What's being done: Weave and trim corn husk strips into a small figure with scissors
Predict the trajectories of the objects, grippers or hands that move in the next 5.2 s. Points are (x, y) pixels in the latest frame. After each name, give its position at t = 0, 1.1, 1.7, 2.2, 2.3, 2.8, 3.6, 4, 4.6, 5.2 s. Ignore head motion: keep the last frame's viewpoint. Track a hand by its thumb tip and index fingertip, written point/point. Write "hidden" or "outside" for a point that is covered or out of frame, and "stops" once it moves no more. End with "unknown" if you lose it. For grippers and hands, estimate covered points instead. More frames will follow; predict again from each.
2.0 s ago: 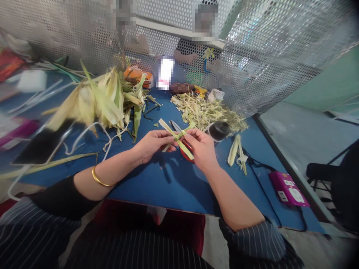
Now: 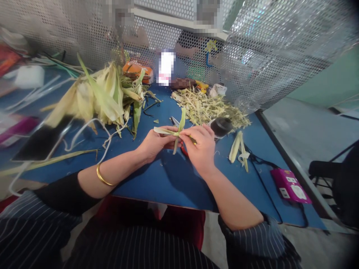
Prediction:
woven corn husk figure: (177, 134) (176, 133) (181, 136) (179, 137) (178, 137) (176, 137) (176, 141) (173, 141) stops
left hand: (180, 137)/(180, 131) (178, 134)/(176, 131) (182, 138)/(181, 138) (182, 137)/(180, 137) (182, 138)/(178, 138) (178, 136)/(174, 134) (180, 139)/(176, 138) stops
right hand: (184, 134)/(181, 136) (176, 141)/(172, 143) (185, 132)/(185, 135) (182, 134)/(183, 137) (182, 134)/(183, 137) (182, 133)/(188, 126) (182, 137)/(182, 142) stops

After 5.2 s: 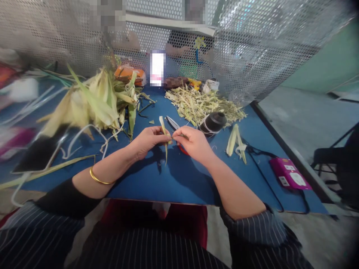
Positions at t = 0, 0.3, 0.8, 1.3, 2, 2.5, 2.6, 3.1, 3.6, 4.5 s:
woven corn husk figure: (168, 138) (167, 138) (165, 136) (158, 127) (157, 128) (157, 128) (157, 128) (157, 128) (163, 137) (153, 128)
scissors with red and yellow handles: (177, 130) (177, 130) (177, 130) (177, 130) (177, 130) (177, 130) (177, 130) (177, 130) (177, 130) (185, 137)
thin white thread: hidden hidden hidden hidden hidden hidden hidden (198, 118) (172, 147) (163, 128)
left hand: (173, 137)/(172, 137) (172, 137)/(172, 140) (170, 134)/(167, 138) (161, 126)/(160, 129) (162, 126)/(161, 129) (162, 127)/(161, 130) (162, 127)/(161, 130) (162, 127)/(161, 130) (168, 135)/(170, 137) (155, 126)/(156, 126)
right hand: (176, 137)/(175, 140) (177, 134)/(173, 136) (176, 131)/(172, 128) (211, 117)/(224, 116) (192, 128)/(192, 129) (195, 129)/(192, 129) (195, 129)/(193, 129) (202, 119)/(199, 118) (173, 156)/(173, 156) (193, 150)/(192, 138)

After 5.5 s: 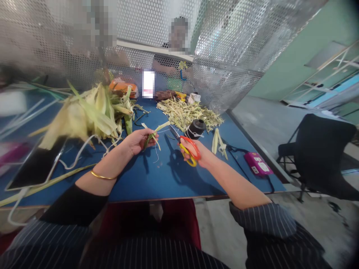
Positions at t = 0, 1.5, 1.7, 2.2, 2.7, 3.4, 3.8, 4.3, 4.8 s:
woven corn husk figure: (153, 134) (160, 138) (159, 137) (158, 133) (158, 136) (165, 140) (160, 135) (162, 144) (168, 151)
scissors with red and yellow handles: (183, 143) (187, 154) stops
thin white thread: (163, 132) (164, 139) (167, 138) (170, 130) (165, 138) (167, 143) (166, 139) (166, 144) (170, 144)
left hand: (155, 134)/(155, 134) (163, 135)/(164, 137) (163, 134)/(163, 136) (160, 131)/(159, 131) (163, 136)/(161, 136) (168, 139)/(168, 138) (163, 134)/(163, 133) (164, 146)/(166, 146) (174, 153)/(170, 144)
right hand: (181, 138)/(180, 145) (161, 140)/(161, 140) (170, 133)/(170, 135) (182, 127)/(181, 131) (172, 140)/(169, 141) (168, 142)/(170, 147) (170, 143)/(169, 148) (170, 142)/(169, 145) (168, 138)/(171, 141)

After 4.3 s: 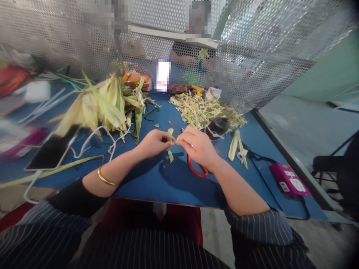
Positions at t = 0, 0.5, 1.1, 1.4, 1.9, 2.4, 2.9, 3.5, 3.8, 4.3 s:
woven corn husk figure: (170, 142) (176, 151) (167, 133) (170, 140) (176, 145) (169, 135) (169, 137) (178, 141) (175, 147) (170, 151)
thin white thread: (174, 143) (178, 143) (170, 140) (175, 141) (174, 145) (174, 149) (172, 142) (180, 135) (173, 142) (170, 144)
left hand: (172, 144)/(175, 145) (182, 155)/(179, 144) (169, 133)/(169, 132) (175, 142)/(173, 138) (181, 149)/(181, 143) (174, 135)/(174, 135) (170, 137)/(173, 137) (171, 140)/(176, 135) (166, 149)/(167, 149) (169, 148)/(167, 146)
right hand: (179, 141)/(177, 144) (178, 137)/(180, 140) (174, 147)/(174, 153) (180, 138)/(177, 141) (179, 141)/(180, 144) (179, 138)/(176, 145) (171, 145)/(173, 152) (184, 132)/(185, 140) (179, 139)/(179, 146) (176, 144)/(173, 148)

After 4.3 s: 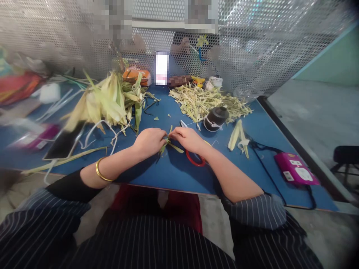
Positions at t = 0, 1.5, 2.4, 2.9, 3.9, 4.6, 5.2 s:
left hand: (166, 139)/(165, 138) (166, 136)/(169, 135) (169, 137)/(165, 136) (167, 135)/(165, 134) (162, 131)/(164, 133) (166, 132)/(168, 134) (165, 129)/(167, 132)
right hand: (173, 135)/(171, 139) (171, 139)/(174, 145) (170, 139)/(169, 138) (168, 141)/(169, 143) (171, 135)/(168, 129) (168, 133)/(166, 131) (169, 130)/(170, 132)

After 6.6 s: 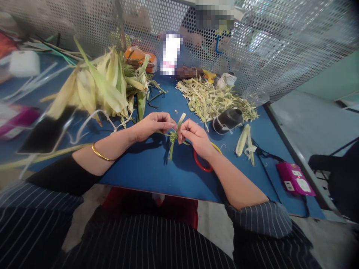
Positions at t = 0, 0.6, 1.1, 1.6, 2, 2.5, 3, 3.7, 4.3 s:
woven corn husk figure: (173, 137) (172, 139) (174, 141) (176, 144) (172, 141) (170, 138) (173, 141) (172, 137) (171, 137)
left hand: (175, 125)/(168, 128) (176, 129)/(169, 131) (176, 132)/(173, 134) (179, 139)/(177, 140) (179, 132)/(176, 134) (178, 129)/(176, 129) (178, 135)/(176, 134) (171, 131)/(176, 128) (170, 127)/(172, 128)
right hand: (181, 130)/(184, 134) (180, 133)/(182, 137) (183, 130)/(184, 134) (184, 127)/(179, 123) (181, 131)/(184, 125) (180, 131)/(181, 133) (182, 130)/(178, 119) (178, 134)/(174, 126) (178, 133)/(173, 124)

